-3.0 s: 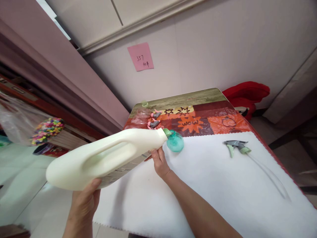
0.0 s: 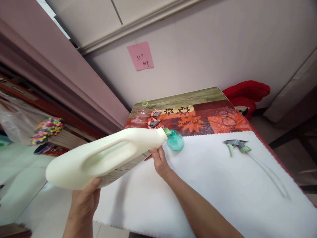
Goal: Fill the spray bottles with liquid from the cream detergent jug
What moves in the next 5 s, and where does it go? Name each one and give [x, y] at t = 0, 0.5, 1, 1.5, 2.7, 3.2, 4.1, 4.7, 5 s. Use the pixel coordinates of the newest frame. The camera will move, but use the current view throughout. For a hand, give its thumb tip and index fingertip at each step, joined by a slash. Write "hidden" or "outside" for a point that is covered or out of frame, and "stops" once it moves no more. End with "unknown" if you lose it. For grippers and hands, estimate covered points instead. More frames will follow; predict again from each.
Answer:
cream detergent jug: [107, 157] [107, 157] [110, 156] [128, 152] [119, 156] stops
green spray bottle: [175, 142] [175, 142] [175, 142] [175, 142] [175, 142] [175, 142] [161, 128] [165, 130] [166, 131]
grey and green spray head: [237, 145] [237, 145] [237, 145] [237, 145] [237, 145] [236, 146] [235, 104] [218, 97] [204, 94]
left hand: [102, 173]/[93, 158] [102, 174]/[92, 157] [103, 173]/[95, 158] [111, 170]/[112, 158] [119, 192]/[104, 185] [178, 155]/[163, 139] [158, 132]/[159, 123] [157, 130]/[164, 125] [158, 131]/[164, 125]
right hand: [153, 149]/[150, 140] [152, 149]/[150, 140] [152, 149]/[151, 140] [140, 158]/[152, 139] [201, 157]/[200, 154] [238, 151]/[245, 146] [225, 103]/[223, 89] [209, 99]/[219, 84] [193, 97]/[198, 86]

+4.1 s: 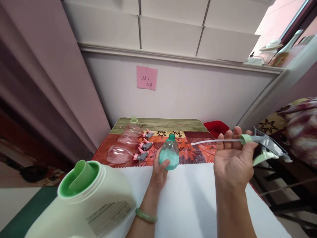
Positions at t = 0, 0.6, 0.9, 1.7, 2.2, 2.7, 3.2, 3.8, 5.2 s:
green spray bottle: [169, 154] [173, 157] [174, 158] [179, 158] [178, 158] [176, 158] [177, 152] [177, 153] [176, 160]
grey and green spray head: [265, 144] [258, 138] [238, 131] [197, 129] [200, 130] [197, 131] [199, 129] [201, 131] [196, 133]
left hand: [169, 159]/[164, 148] [167, 157]/[169, 150] [167, 158]/[169, 150] [168, 149]/[188, 158] [168, 149]/[187, 161] [166, 148]/[183, 157] [176, 152]/[170, 148] [184, 160]/[168, 147] [164, 151]/[182, 155]
right hand: [255, 142]/[249, 131] [249, 138]/[250, 127] [226, 132]/[227, 123] [193, 131]/[187, 130] [196, 133]/[187, 129] [191, 135]/[185, 132] [192, 132]/[188, 130] [190, 133]/[191, 129] [191, 137]/[183, 136]

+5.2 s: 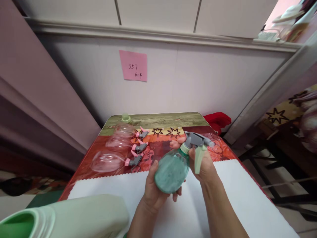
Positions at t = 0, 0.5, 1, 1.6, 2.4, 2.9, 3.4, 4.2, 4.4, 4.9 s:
green spray bottle: [172, 171] [171, 170] [169, 164] [169, 169] [178, 156] [216, 141] [217, 143] stops
grey and green spray head: [196, 141] [197, 139] [182, 137] [179, 143] [190, 131] [224, 128] stops
clear pink spray bottle: [108, 161] [108, 161] [108, 161] [108, 161] [108, 161] [108, 161] [108, 161] [108, 161] [108, 161] [128, 170]
grey and pink spray head: [134, 162] [134, 162] [134, 162] [134, 162] [134, 162] [134, 162] [134, 162] [134, 162] [132, 165] [156, 162]
left hand: [157, 159]/[179, 163] [156, 159]/[177, 160] [154, 155]/[169, 151] [158, 157]/[171, 155] [165, 162]/[165, 157] outside/[183, 205] outside/[186, 204] outside/[174, 213] outside/[172, 213] outside/[171, 216]
right hand: [189, 147]/[180, 142] [188, 147]/[175, 139] [177, 144]/[181, 150] [172, 146]/[166, 147] [173, 153]/[181, 142] [210, 141]/[220, 132] [234, 182]/[234, 166] [155, 174]/[154, 164] [126, 173]/[127, 159] [150, 170]/[151, 163]

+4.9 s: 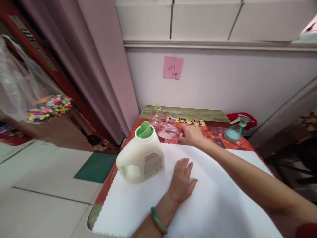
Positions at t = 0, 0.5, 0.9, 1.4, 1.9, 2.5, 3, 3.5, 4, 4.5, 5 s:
clear pink spray bottle: [168, 132] [203, 165] [199, 163] [198, 162] [199, 163] [199, 163] [200, 162] [200, 162] [200, 161] stops
grey and pink spray head: [184, 135] [202, 149] [202, 142] [203, 144] [204, 143] [202, 145] [203, 148] [201, 144] [214, 143] [249, 149] [242, 154]
left hand: [196, 181]/[194, 164] [208, 172]/[195, 151] [205, 169]/[190, 152] [205, 170]/[191, 151] unknown
right hand: [182, 135]/[182, 132] [197, 153]/[198, 149] [207, 164]/[209, 153] [192, 149]/[197, 153] [196, 151]/[203, 151] [198, 155]/[203, 147] [203, 158]/[204, 153] [200, 156]/[206, 139] [217, 148]/[215, 134] [249, 146]/[244, 145] [252, 153]/[253, 145]

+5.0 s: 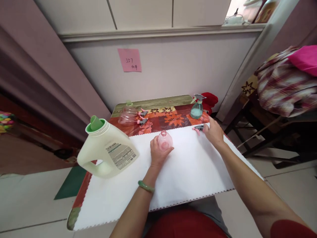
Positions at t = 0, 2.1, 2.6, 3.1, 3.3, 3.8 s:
cream detergent jug: [107, 151] [110, 151] [131, 140] [131, 139] [130, 138] [111, 150]
clear pink spray bottle: [165, 141] [168, 132] stops
left hand: [172, 148]/[159, 137] [100, 157]/[95, 157] [117, 147]/[112, 140] [100, 155]/[112, 150] [115, 155]/[113, 148] [112, 168]/[94, 157]
right hand: [204, 125]/[206, 118] [134, 147]/[137, 136] [140, 149]/[136, 136] [140, 144]/[142, 133] [143, 140]/[141, 132] [145, 139]/[138, 137]

